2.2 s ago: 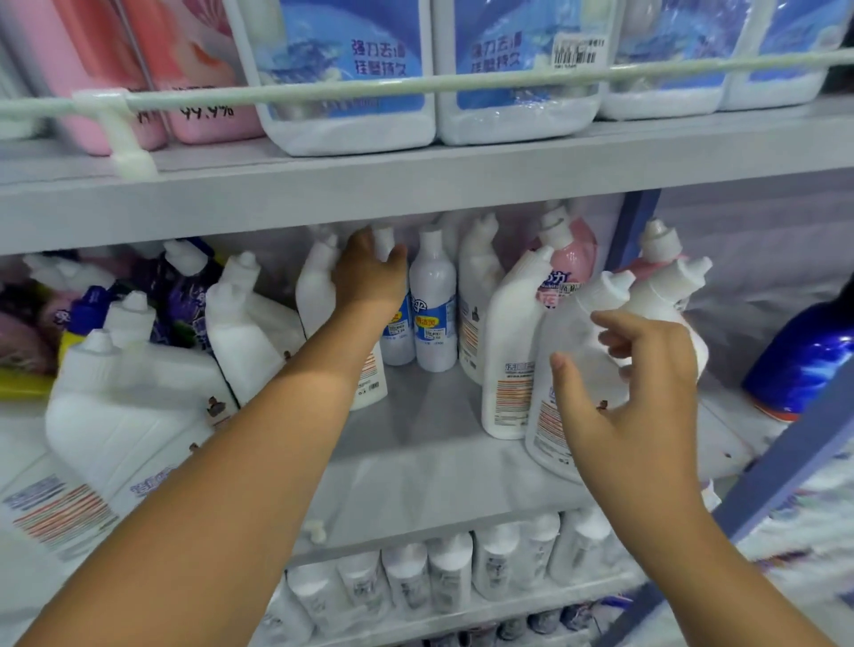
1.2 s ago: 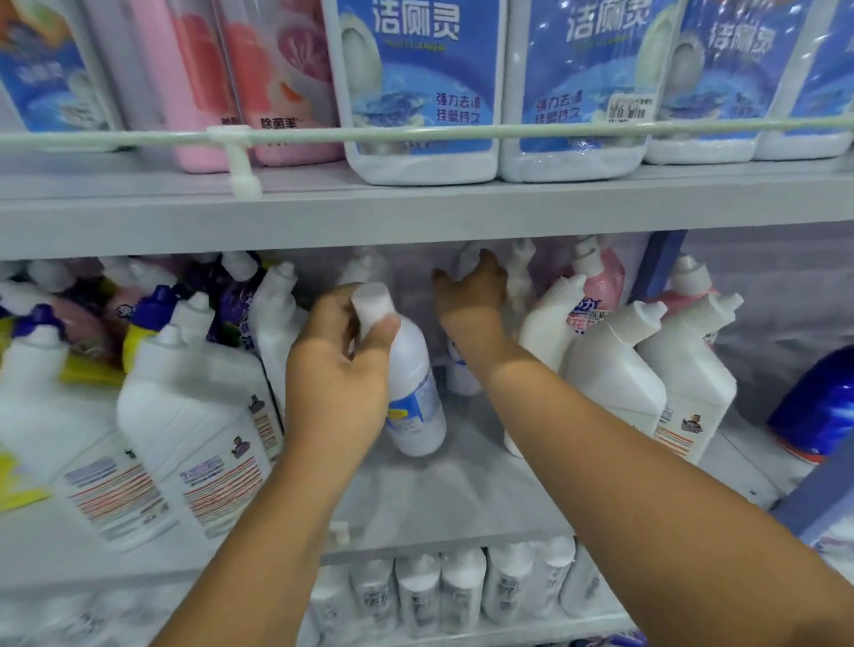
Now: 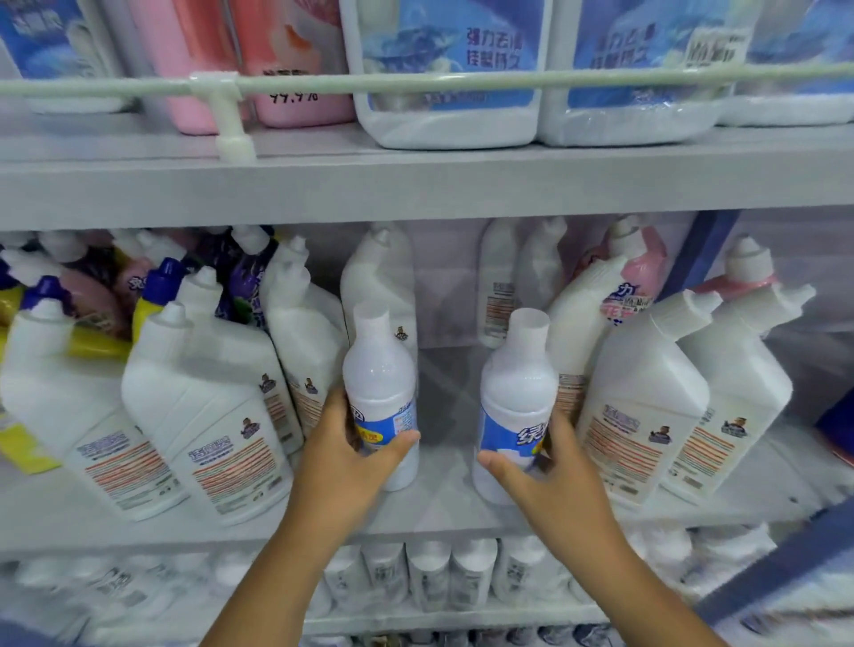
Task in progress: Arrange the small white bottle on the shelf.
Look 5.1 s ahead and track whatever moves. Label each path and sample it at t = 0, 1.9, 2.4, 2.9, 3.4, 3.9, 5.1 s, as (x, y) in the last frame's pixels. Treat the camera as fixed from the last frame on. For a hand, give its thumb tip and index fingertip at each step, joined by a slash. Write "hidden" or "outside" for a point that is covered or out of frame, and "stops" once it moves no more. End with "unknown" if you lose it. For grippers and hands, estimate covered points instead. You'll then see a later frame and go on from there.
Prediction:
round white bottle with blue label: (382, 398) hidden outside outside hidden hidden hidden
round white bottle with blue label: (515, 407) outside outside hidden hidden hidden outside

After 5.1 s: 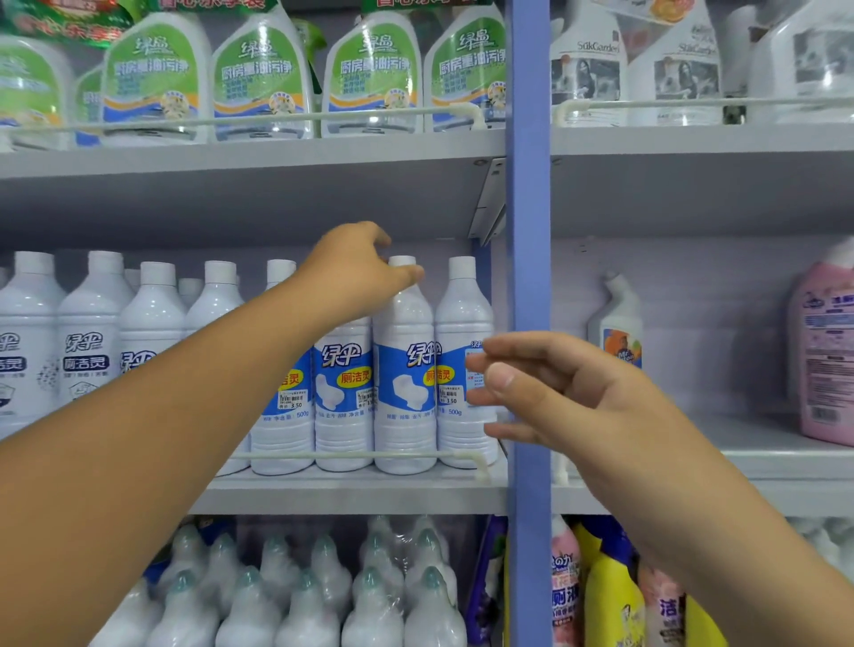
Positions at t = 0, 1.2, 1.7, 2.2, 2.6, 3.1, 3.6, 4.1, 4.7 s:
round white bottle with blue label: (464, 363) (475, 367) (473, 368) (470, 368) (470, 366) (470, 366) (470, 366) (469, 366) (469, 386)
left hand: (427, 265)/(389, 238) (423, 271)/(398, 280) (419, 269)/(407, 276) (417, 261)/(403, 272) (361, 276)/(348, 281) (358, 272)/(351, 279) (373, 261)/(370, 261) (410, 261)/(394, 280) (278, 241)/(276, 228)
right hand: (508, 386)/(480, 354) (467, 269)/(475, 268) unknown

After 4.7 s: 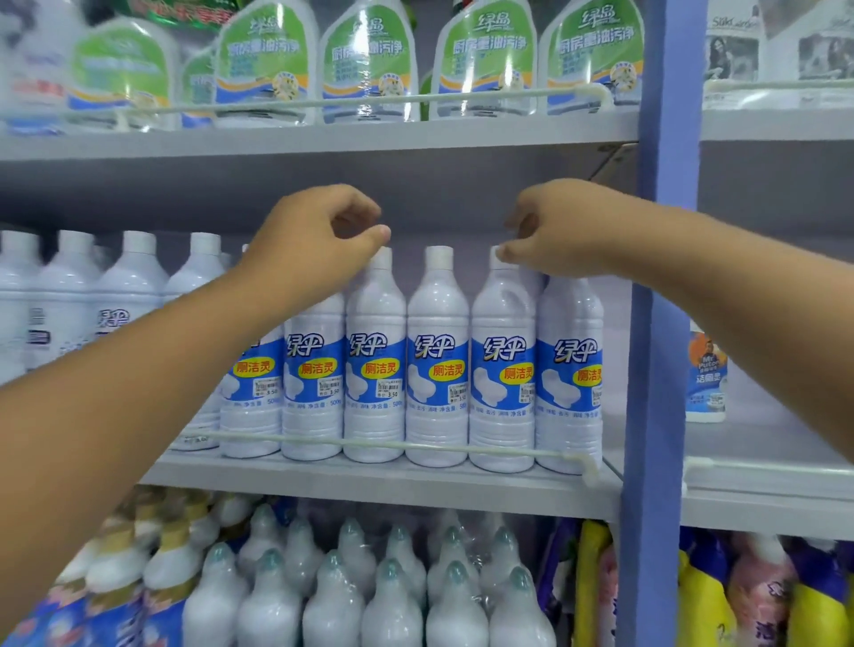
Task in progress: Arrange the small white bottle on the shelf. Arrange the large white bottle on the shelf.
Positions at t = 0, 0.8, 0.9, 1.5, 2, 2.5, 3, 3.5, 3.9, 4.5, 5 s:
left hand: (387, 226)/(382, 214) (331, 252)/(325, 256) (331, 252)/(325, 254) (373, 473)/(330, 418) outside outside outside outside outside outside outside
right hand: (496, 246)/(512, 229) (357, 257)/(389, 270) (357, 258)/(391, 272) (427, 487)/(462, 422) outside outside outside outside outside outside outside

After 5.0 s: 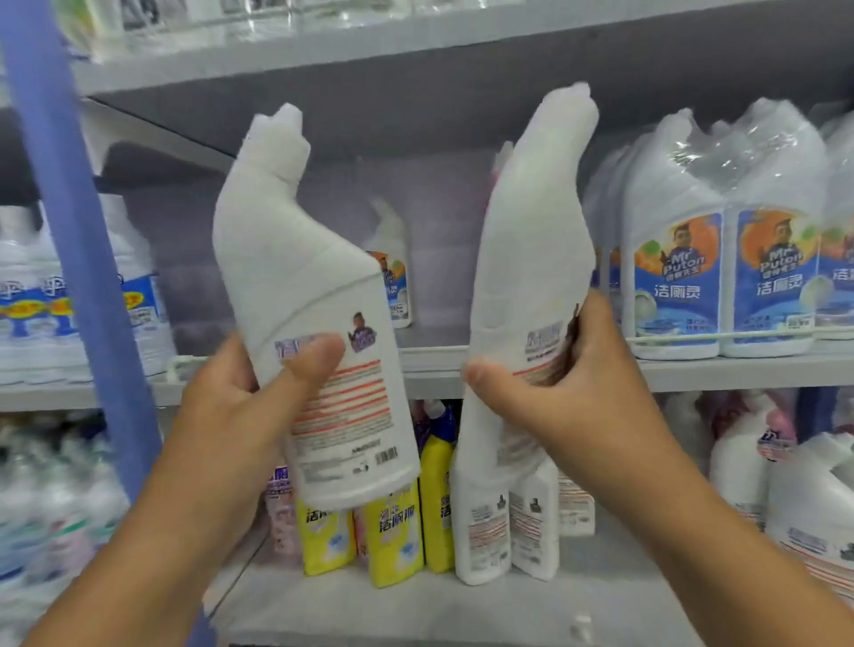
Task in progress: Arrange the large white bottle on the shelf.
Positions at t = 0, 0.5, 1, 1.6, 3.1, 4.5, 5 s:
white angled-neck toilet cleaner bottle: (318, 320) (339, 244) (358, 272) (374, 271) (369, 273) (383, 269) (383, 269)
white angled-neck toilet cleaner bottle: (530, 293) (420, 242) (431, 268) stops
left hand: (347, 351)/(335, 329) (347, 241)/(345, 236) (358, 262)/(361, 252) (373, 236)/(367, 216) (370, 260)/(372, 236) (384, 230)/(354, 236) (531, 426)/(497, 387)
right hand: (471, 380)/(523, 297) (378, 256)/(433, 237) (392, 282)/(458, 245) (393, 250)/(425, 231) (422, 248)/(440, 216) (404, 240)/(442, 220) (775, 385)/(774, 353)

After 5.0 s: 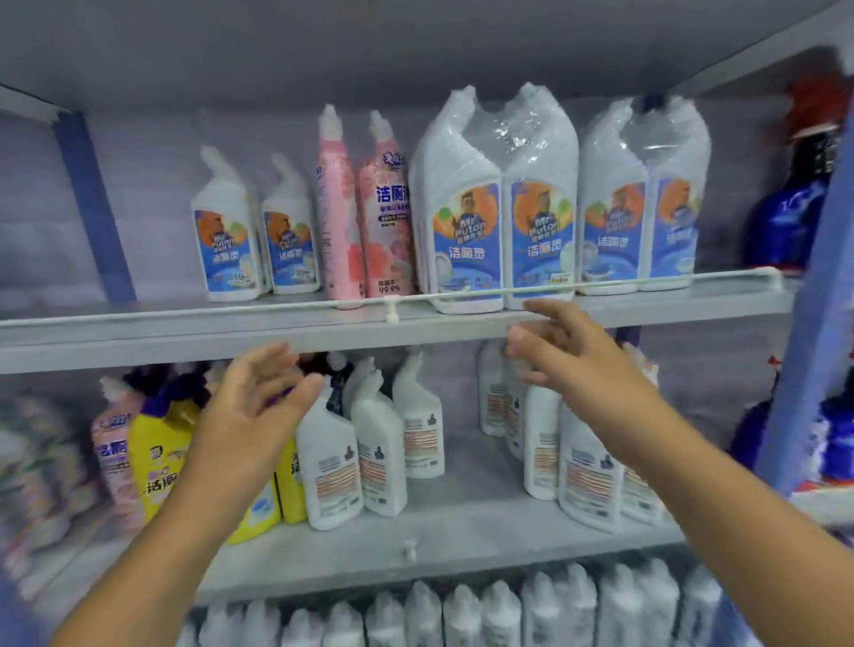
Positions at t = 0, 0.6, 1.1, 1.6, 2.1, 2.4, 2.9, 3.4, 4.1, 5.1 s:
white angled-neck toilet cleaner bottle: (328, 460) (329, 455) (336, 455) (314, 477) (141, 450) (42, 216) (166, 221) (195, 238) (203, 239) (181, 241)
white angled-neck toilet cleaner bottle: (379, 447) (379, 447) (382, 442) (376, 459) (290, 440) (243, 244) (255, 220) (279, 235) stops
left hand: (314, 374)/(294, 342) (336, 474)/(308, 461) (339, 470)/(325, 455) (309, 486)/(299, 473) (103, 480)/(118, 443) outside/(29, 218) (151, 214)/(154, 209) (181, 222)/(181, 213) (188, 161)/(189, 164) (183, 183)/(194, 176)
right hand: (509, 329)/(521, 304) (401, 456)/(418, 439) (364, 451)/(380, 426) (363, 471)/(374, 443) (273, 465)/(285, 417) (229, 256)/(236, 225) (234, 210)/(245, 202) (256, 227)/(275, 224) (237, 153)/(264, 143) (256, 161)/(273, 168)

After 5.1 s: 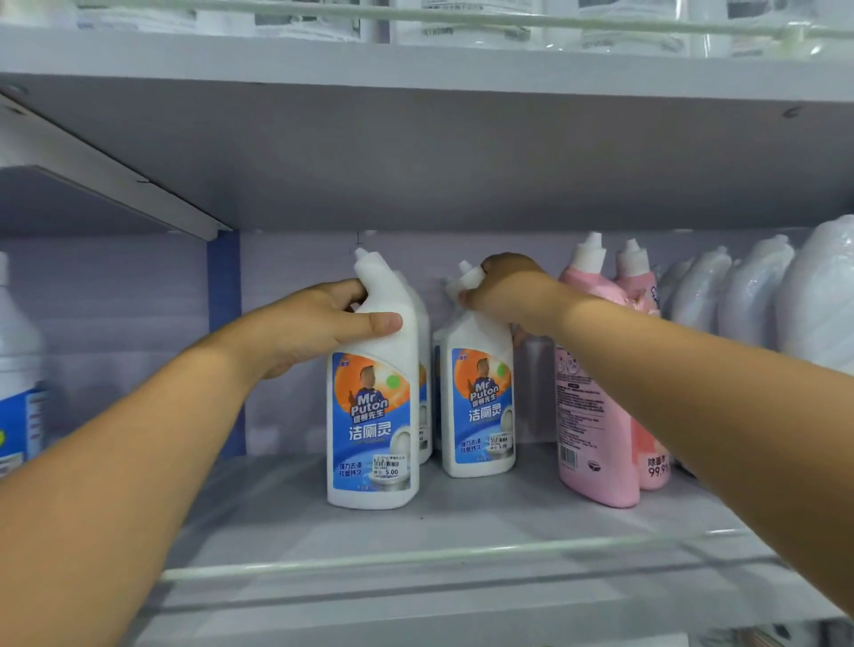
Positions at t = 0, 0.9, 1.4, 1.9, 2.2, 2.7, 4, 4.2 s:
white angled-neck toilet cleaner bottle: (374, 394) (402, 381) stops
left hand: (399, 320)/(398, 309) (405, 359)/(403, 303) (413, 370)/(388, 333) (440, 356)/(382, 345) (719, 551)/(627, 485) outside outside outside
right hand: (462, 291)/(475, 299) (444, 306)/(471, 303) (462, 309)/(475, 303) (554, 362)/(569, 334) outside outside outside outside

